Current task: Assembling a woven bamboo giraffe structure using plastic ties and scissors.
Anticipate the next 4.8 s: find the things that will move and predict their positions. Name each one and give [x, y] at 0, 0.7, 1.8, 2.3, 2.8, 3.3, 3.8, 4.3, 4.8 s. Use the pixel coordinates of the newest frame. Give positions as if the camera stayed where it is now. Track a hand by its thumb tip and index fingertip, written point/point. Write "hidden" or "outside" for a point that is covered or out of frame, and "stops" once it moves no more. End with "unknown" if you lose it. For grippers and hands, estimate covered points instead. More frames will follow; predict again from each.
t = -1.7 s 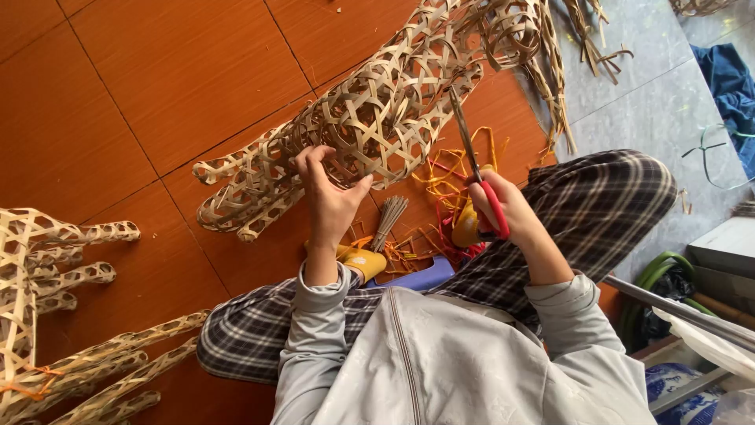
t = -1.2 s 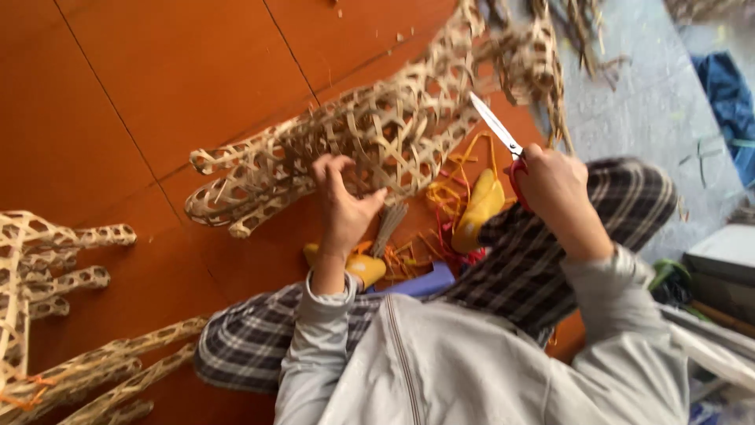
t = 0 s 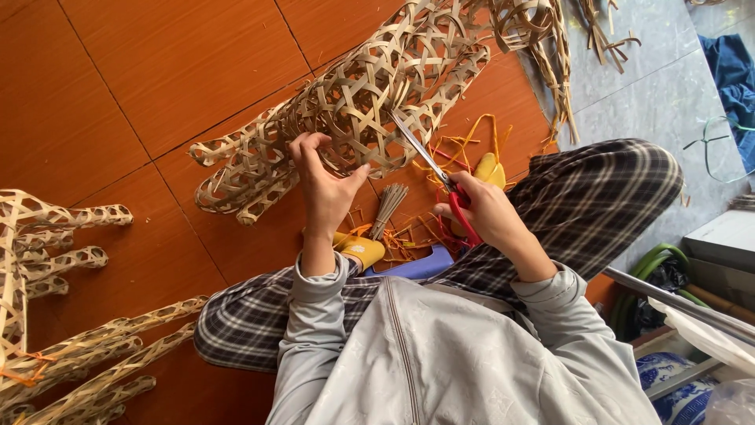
woven bamboo giraffe body: [352, 116] [339, 103] [350, 127] [344, 104] [303, 95] [277, 103] [314, 97] [267, 112] [269, 100]
woven bamboo giraffe body: [448, 24] hidden [448, 10] outside outside outside [677, 105] stops
red-handled scissors: [442, 179] [436, 167] [440, 152] stops
left hand: [365, 165]/[325, 138] [348, 157]/[302, 134] [340, 188]/[296, 159] [320, 183]/[289, 152] [269, 160]/[245, 129] [255, 165]/[231, 145] [300, 161]/[263, 123] [294, 170]/[251, 139] [239, 132]/[205, 89]
right hand: [435, 209]/[451, 182] [420, 174]/[427, 172] [373, 140]/[382, 107] [397, 100]/[406, 68] outside [691, 16]/outside [443, 48]/[439, 34] outside [369, 136]/[370, 115]

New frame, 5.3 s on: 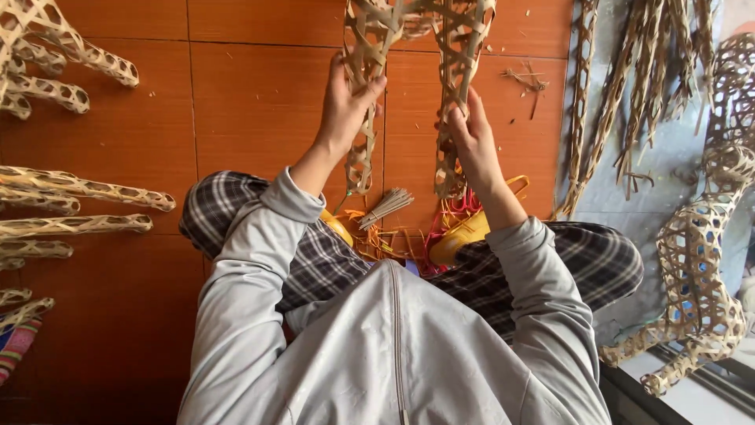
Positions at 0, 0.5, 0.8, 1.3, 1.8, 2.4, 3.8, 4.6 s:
woven bamboo giraffe body: [407, 24] [397, 14] [391, 11] outside [391, 13] outside outside outside
red-handled scissors: [474, 198] [474, 198] [474, 198] [474, 198] [474, 198] [481, 182] [382, 165] [423, 175]
left hand: [383, 79]/[363, 53] [384, 96]/[366, 68] [380, 96]/[370, 81] [367, 95]/[367, 82] [382, 101]/[374, 98] [353, 75]/[351, 77] [343, 68]/[365, 86] [352, 71]/[373, 82]
right hand: [452, 110]/[457, 83] [437, 143]/[452, 113] [449, 140]/[439, 117] [380, 125]/[376, 99] [379, 131]/[386, 134] [472, 191]/[485, 187] [379, 150]/[378, 125] [416, 183]/[425, 184]

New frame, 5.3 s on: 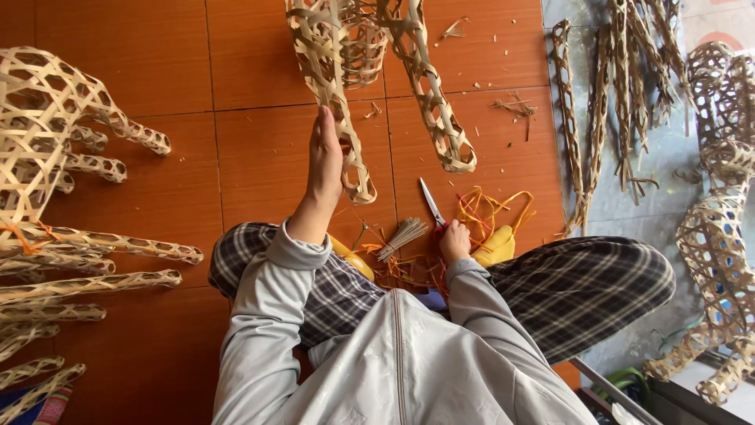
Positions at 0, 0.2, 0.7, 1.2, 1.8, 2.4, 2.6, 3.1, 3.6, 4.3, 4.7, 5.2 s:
woven bamboo giraffe body: [354, 41] [359, 46] [352, 58] [349, 63] [367, 49] [353, 57] [356, 52] [340, 58] [332, 65] [397, 46] [446, 89] [370, 115]
red-handled scissors: [439, 221] [436, 221] [409, 263] [465, 266] [517, 176] [503, 179] [527, 177] [513, 173] [509, 169] [452, 219] stops
left hand: [323, 111]/[341, 106] [329, 111]/[347, 121] [325, 118]/[338, 132] [319, 125]/[335, 137] [385, 141]/[386, 145] [386, 143]/[382, 141] [369, 129]/[369, 127] [369, 133]/[364, 131] [370, 132]/[365, 126] [377, 136]/[386, 138] [351, 130]/[350, 126] [259, 81]/[290, 52]
right hand: [441, 230]/[453, 226] [435, 229]/[449, 223] [410, 280]/[406, 279] [479, 315]/[462, 292] [482, 205]/[516, 193] [491, 197]/[497, 193] [502, 192]/[511, 182] [495, 188]/[505, 176] [490, 181]/[500, 183] [426, 190]/[419, 180] [461, 145]/[458, 138] [492, 170]/[486, 153]

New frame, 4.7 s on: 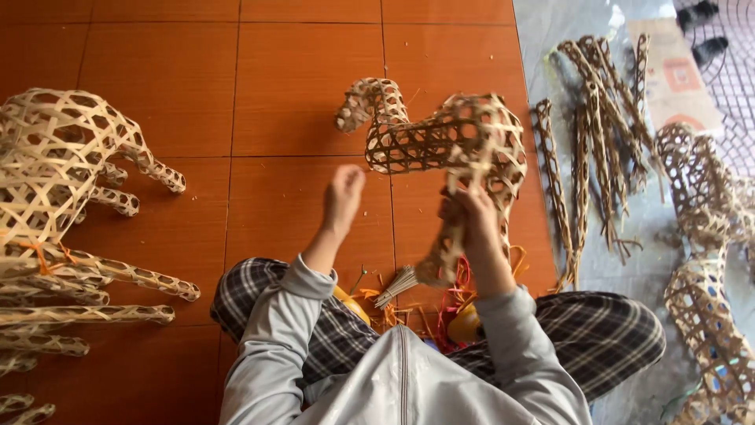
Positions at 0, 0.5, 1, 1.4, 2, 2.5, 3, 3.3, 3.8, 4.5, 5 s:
woven bamboo giraffe body: [448, 142] [381, 159] [390, 166] [411, 150] [405, 140] [397, 131] [395, 118] [396, 122] [401, 125] [354, 136] [372, 119]
left hand: [361, 172]/[360, 169] [290, 122]/[317, 102] [333, 173]/[340, 155] [386, 178]/[368, 121] [395, 172]/[360, 117] [389, 164]/[375, 123] [375, 177]/[346, 111] [371, 171]/[352, 117] [377, 164]/[346, 123] [389, 166]/[343, 121] [379, 181]/[346, 143]
right hand: [461, 190]/[457, 185] [488, 217]/[482, 202] [474, 221]/[469, 218] [471, 211]/[449, 186] [436, 193]/[404, 181] [423, 173]/[382, 160] [434, 161]/[404, 142] [377, 202]/[401, 167] [401, 182]/[410, 160] [347, 210]/[357, 173] [472, 204]/[497, 193]

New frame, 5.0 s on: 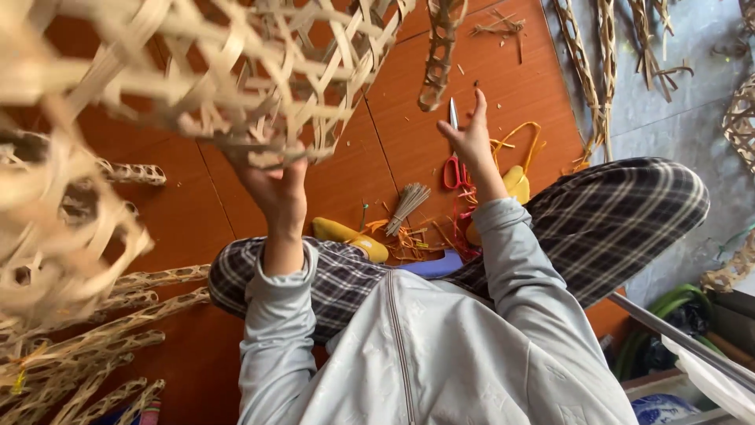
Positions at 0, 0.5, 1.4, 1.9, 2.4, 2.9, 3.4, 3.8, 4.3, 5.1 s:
woven bamboo giraffe body: [260, 77] [267, 137] [232, 149] [306, 125] [305, 141] [298, 95] [189, 77] [153, 106] [130, 127] [209, 96]
narrow woven bamboo leg tube: [580, 65] [580, 65] [580, 65] [580, 65] [598, 28] outside [449, 38] [253, 254] [250, 273] [1, 372]
left hand: [302, 150]/[246, 120] [232, 247]/[193, 226] [145, 306]/[131, 256] [344, 169]/[326, 149] [327, 187]/[316, 170] [300, 159]/[274, 130] [241, 139]/[184, 118] [231, 151]/[154, 138] [218, 167]/[148, 162] [261, 157]/[224, 139]
right hand: [445, 115]/[470, 90] [485, 71]/[510, 28] [458, 73]/[452, 62] [447, 134]/[444, 138] [569, 96]/[580, 81] [552, 119]/[561, 114] [488, 10]/outside [335, 123]/[326, 90] [284, 159]/[265, 127] [304, 152]/[308, 145]

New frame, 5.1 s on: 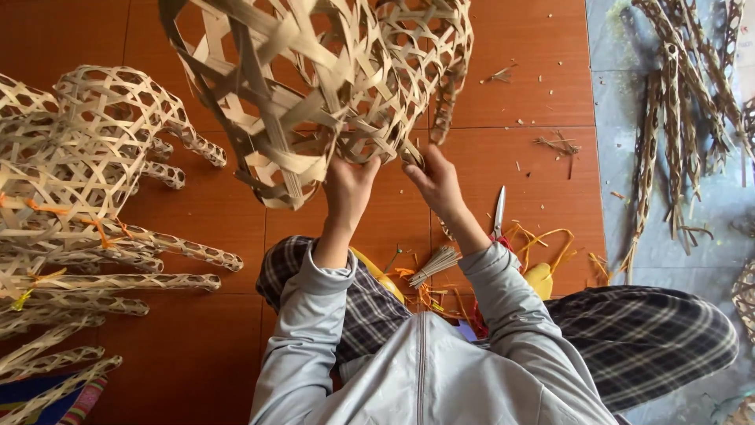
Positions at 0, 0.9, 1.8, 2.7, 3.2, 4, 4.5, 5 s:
woven bamboo giraffe body: [360, 89] [377, 95] [355, 145] [329, 142] [330, 142] [440, 148] [433, 157] [451, 152]
narrow woven bamboo leg tube: [434, 201] [433, 151] [442, 155] [458, 144] [470, 143] [409, 164] [436, 160] [499, 219]
left hand: [376, 154]/[352, 127] [375, 147]/[342, 117] [403, 148]/[400, 127] [393, 151]/[396, 131] [402, 151]/[406, 135] [395, 164]/[393, 163] [419, 166]/[407, 168] [427, 173]/[417, 178]
right hand: [409, 164]/[413, 161] [407, 164]/[419, 155] [427, 142]/[432, 120] [439, 142]/[412, 147] [446, 144]/[426, 136] [409, 208]/[423, 191] [415, 211]/[431, 195] [528, 249]/[539, 244]

